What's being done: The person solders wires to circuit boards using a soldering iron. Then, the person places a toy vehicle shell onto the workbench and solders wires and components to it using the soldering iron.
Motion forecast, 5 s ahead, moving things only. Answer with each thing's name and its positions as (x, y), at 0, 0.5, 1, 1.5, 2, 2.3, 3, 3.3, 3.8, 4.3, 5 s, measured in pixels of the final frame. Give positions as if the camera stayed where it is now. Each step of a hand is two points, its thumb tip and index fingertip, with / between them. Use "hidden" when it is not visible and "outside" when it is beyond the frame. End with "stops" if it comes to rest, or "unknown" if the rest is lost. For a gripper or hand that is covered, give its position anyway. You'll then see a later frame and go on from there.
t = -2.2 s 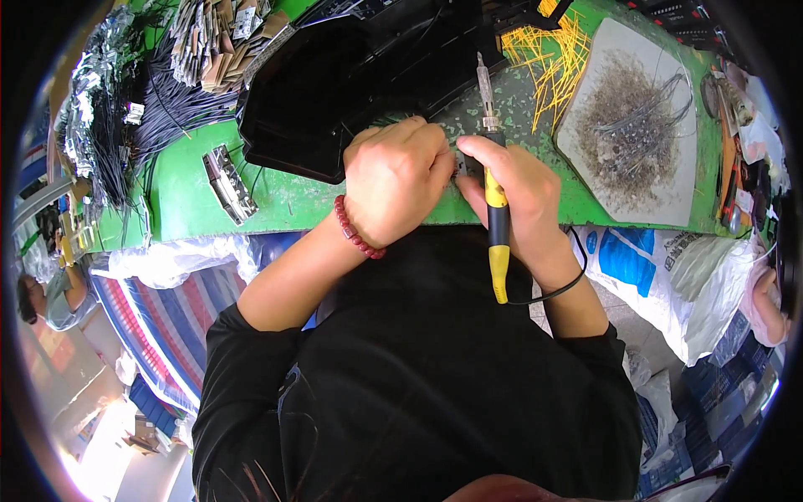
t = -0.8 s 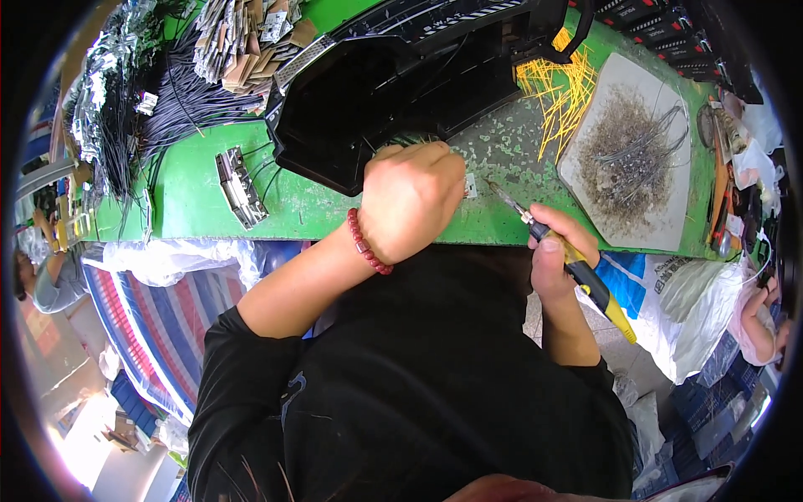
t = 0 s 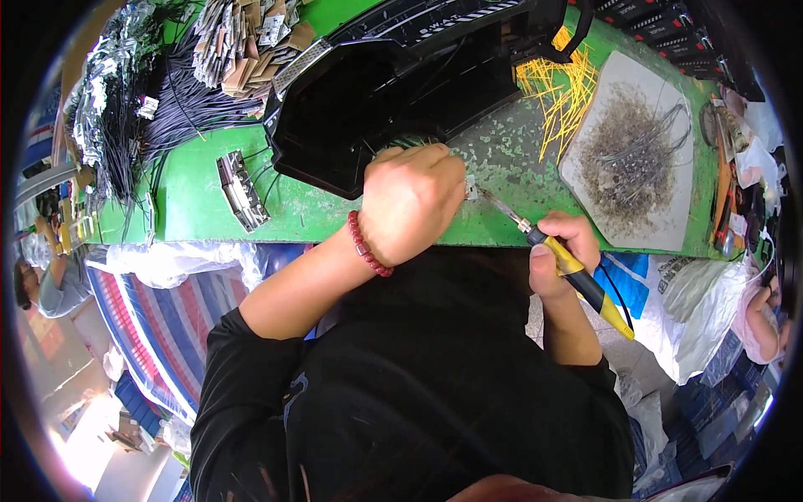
yellow and black soldering iron: (565, 259) (552, 245) (531, 195) (510, 232) (511, 229) (512, 229) (520, 225) (561, 242) (563, 231) (531, 203) (547, 210)
small circuit board with wires: (470, 187) (474, 189) (483, 195) (484, 177) (485, 182) (484, 185) (482, 197) stops
thin black wire: hidden hidden hidden hidden (467, 100) (469, 97) (482, 174) (480, 174) (488, 178) (473, 169) (469, 127)
left hand: (455, 179)/(448, 184) (454, 176)/(450, 178) (463, 190)/(461, 177) (468, 174)/(468, 152) (466, 90)/(489, 76) (443, 137)/(482, 111) (461, 150)/(472, 133) (457, 154)/(463, 146) (460, 155)/(466, 144) (462, 174)/(474, 162) (465, 180)/(463, 179)
right hand: (529, 246)/(542, 223) (519, 211)/(521, 194) (496, 168)/(508, 148) (491, 206)/(485, 194) (493, 202)/(488, 196) (494, 200)/(490, 193) (492, 198)/(495, 187) (511, 224)/(536, 194) (523, 199)/(544, 180) (483, 175)/(503, 150) (493, 187)/(525, 157)

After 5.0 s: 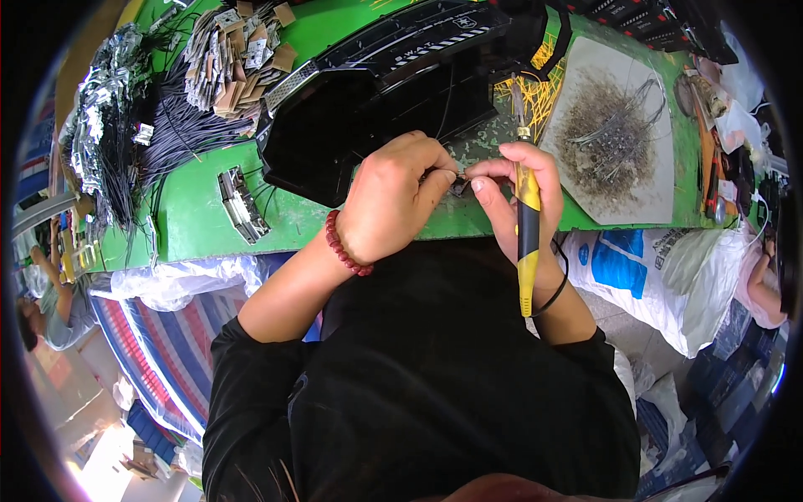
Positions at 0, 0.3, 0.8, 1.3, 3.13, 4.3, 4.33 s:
yellow and black soldering iron: (527, 195) (521, 193) (524, 201) (565, 243) (555, 242) (572, 237) (575, 237)
right hand: (474, 179)/(500, 147) (469, 178)/(491, 147) (478, 184)/(494, 154) (543, 238)/(532, 190) (521, 236)/(536, 218) (546, 230)/(555, 214) (552, 229)/(561, 214)

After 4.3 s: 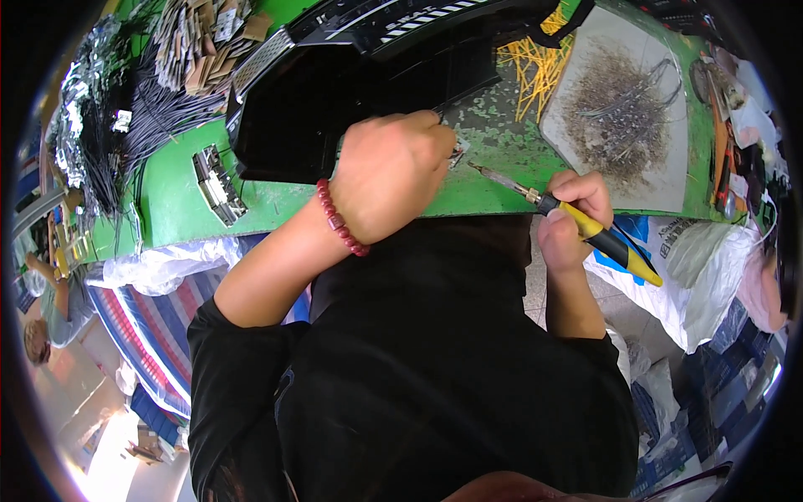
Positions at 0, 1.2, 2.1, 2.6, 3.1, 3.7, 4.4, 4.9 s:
yellow and black soldering iron: (581, 222) (577, 236) (576, 224) (539, 221) (491, 169) (671, 202) (546, 231) (570, 197)
black toy vehicle shell: (379, 73) (379, 73) (379, 73) (379, 73) (379, 73) (523, 49) (477, 67) (197, 373)
small circuit board with wires: (457, 152) (457, 152) (457, 152) (457, 150) (400, 129) (624, 131) (283, 380) (235, 408)
right hand: (556, 211)/(566, 195) (544, 221)/(559, 204) (543, 209)/(557, 197) (497, 186)/(506, 165) (411, 132)/(436, 110) (635, 146)/(689, 146) (516, 207)/(519, 178) (510, 148)/(524, 104)

